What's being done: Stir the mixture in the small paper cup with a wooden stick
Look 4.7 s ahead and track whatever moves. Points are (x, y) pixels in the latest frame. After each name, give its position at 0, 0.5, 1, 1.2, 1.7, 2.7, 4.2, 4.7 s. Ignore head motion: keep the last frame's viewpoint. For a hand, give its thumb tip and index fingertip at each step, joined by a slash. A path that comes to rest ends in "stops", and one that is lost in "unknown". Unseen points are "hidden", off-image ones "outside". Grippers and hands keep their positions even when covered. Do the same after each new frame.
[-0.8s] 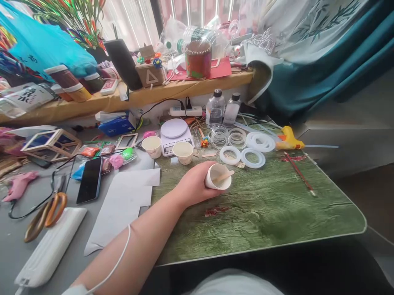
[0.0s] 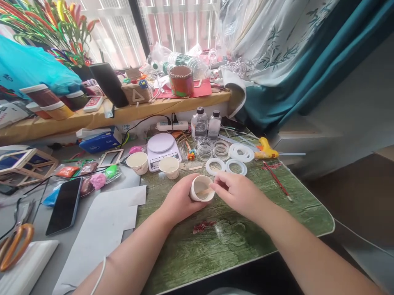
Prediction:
small white paper cup: (202, 189) (202, 190) (200, 191) (200, 189) (200, 192) (192, 182) (196, 183) (196, 183)
flat wooden stick: (206, 191) (207, 191) (203, 185) (204, 184) (208, 183) (202, 177) (203, 183) (204, 178)
left hand: (210, 202)/(205, 181) (210, 202)/(206, 181) (206, 201)/(205, 183) (205, 200)/(204, 182) (206, 203)/(204, 185) (195, 188)/(192, 171) stops
right hand: (212, 185)/(222, 193) (212, 191)/(209, 189) (208, 183)/(217, 193) (213, 183)/(225, 193) (215, 179)/(225, 191) (211, 178)/(221, 186) (211, 180)/(218, 190) (211, 181)/(218, 190)

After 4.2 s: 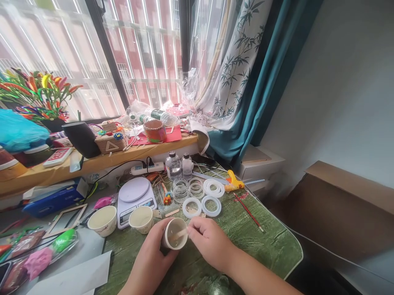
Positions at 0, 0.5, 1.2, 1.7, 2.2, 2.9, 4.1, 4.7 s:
flat wooden stick: (180, 234) (181, 228) (184, 235) (183, 226) (180, 236) (186, 233) (182, 222) (182, 231)
right hand: (189, 228)/(197, 240) (189, 230)/(196, 241) (191, 229)/(199, 239) (190, 224)/(196, 236) (189, 228)/(196, 239) (193, 230)/(202, 239) (190, 216)/(195, 226) (190, 226)/(194, 235)

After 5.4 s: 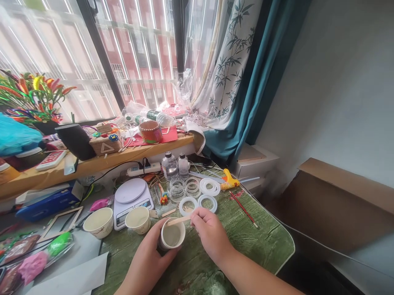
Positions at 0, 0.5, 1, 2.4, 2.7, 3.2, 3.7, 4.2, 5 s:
flat wooden stick: (179, 220) (179, 229) (180, 222) (180, 229) (179, 225) (179, 220) (180, 212) (179, 232) (179, 215)
right hand: (192, 215)/(193, 226) (186, 228)/(195, 240) (189, 218)/(193, 231) (188, 224)/(193, 234) (190, 219)/(194, 229) (192, 212)/(197, 225) (193, 206)/(199, 220) (188, 225)/(193, 234) (193, 207)/(198, 219)

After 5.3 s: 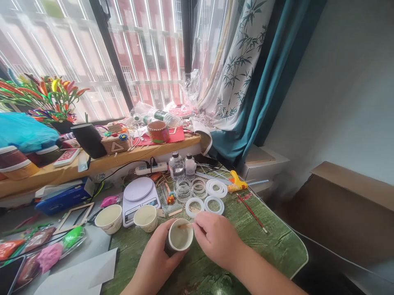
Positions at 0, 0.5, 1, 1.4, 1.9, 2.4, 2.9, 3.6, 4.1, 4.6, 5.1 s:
flat wooden stick: (187, 225) (187, 223) (188, 215) (190, 217) (186, 228) (189, 221) (189, 221) (189, 221) (187, 227) (187, 225) (189, 223)
right hand: (195, 226)/(206, 236) (198, 218)/(204, 226) (203, 207)/(207, 220) (201, 210)/(209, 223) (199, 221)/(203, 230) (203, 214)/(207, 230) (204, 214)/(208, 230) (204, 214)/(208, 231) (196, 224)/(204, 237) (201, 218)/(207, 230) (203, 213)/(210, 228)

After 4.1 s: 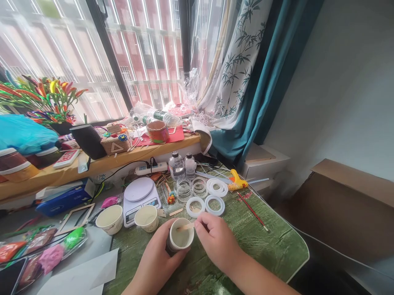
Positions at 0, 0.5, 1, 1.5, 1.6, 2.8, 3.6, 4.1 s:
flat wooden stick: (187, 226) (187, 224) (189, 222) (187, 229) (188, 235) (184, 229) (185, 226) (188, 229)
right hand: (196, 223)/(204, 236) (201, 217)/(207, 229) (203, 213)/(210, 228) (196, 232)/(204, 244) (196, 231)/(204, 243) (193, 227)/(201, 237) (192, 224)/(197, 229) (193, 225)/(200, 232)

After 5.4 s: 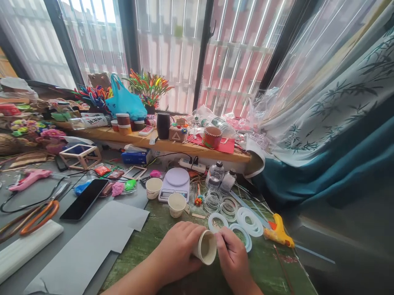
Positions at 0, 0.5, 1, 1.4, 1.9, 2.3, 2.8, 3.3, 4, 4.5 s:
small white paper cup: (205, 247) (207, 279) (209, 275) (204, 259) (186, 246) (184, 240) (190, 245) (192, 232) (214, 211) (202, 208)
flat wooden stick: hidden (211, 263) (214, 261) (214, 256) (194, 241) (193, 242) (192, 240) (198, 232) (219, 211) (206, 206)
left hand: (199, 259)/(208, 235) outside/(209, 267) outside/(215, 264) (202, 278)/(205, 243) (183, 259)/(189, 233) (182, 250)/(186, 228) (188, 253)/(192, 230) (198, 244)/(193, 220) (221, 223)/(212, 201) (210, 217)/(200, 198)
right hand: (217, 235)/(219, 250) (217, 249)/(220, 263) (218, 245)/(221, 260) (220, 243)/(222, 255) (203, 241)/(210, 254) (199, 240)/(206, 253) (202, 238)/(209, 251) (213, 222)/(214, 233) (202, 229)/(180, 243) (206, 273)/(187, 250)

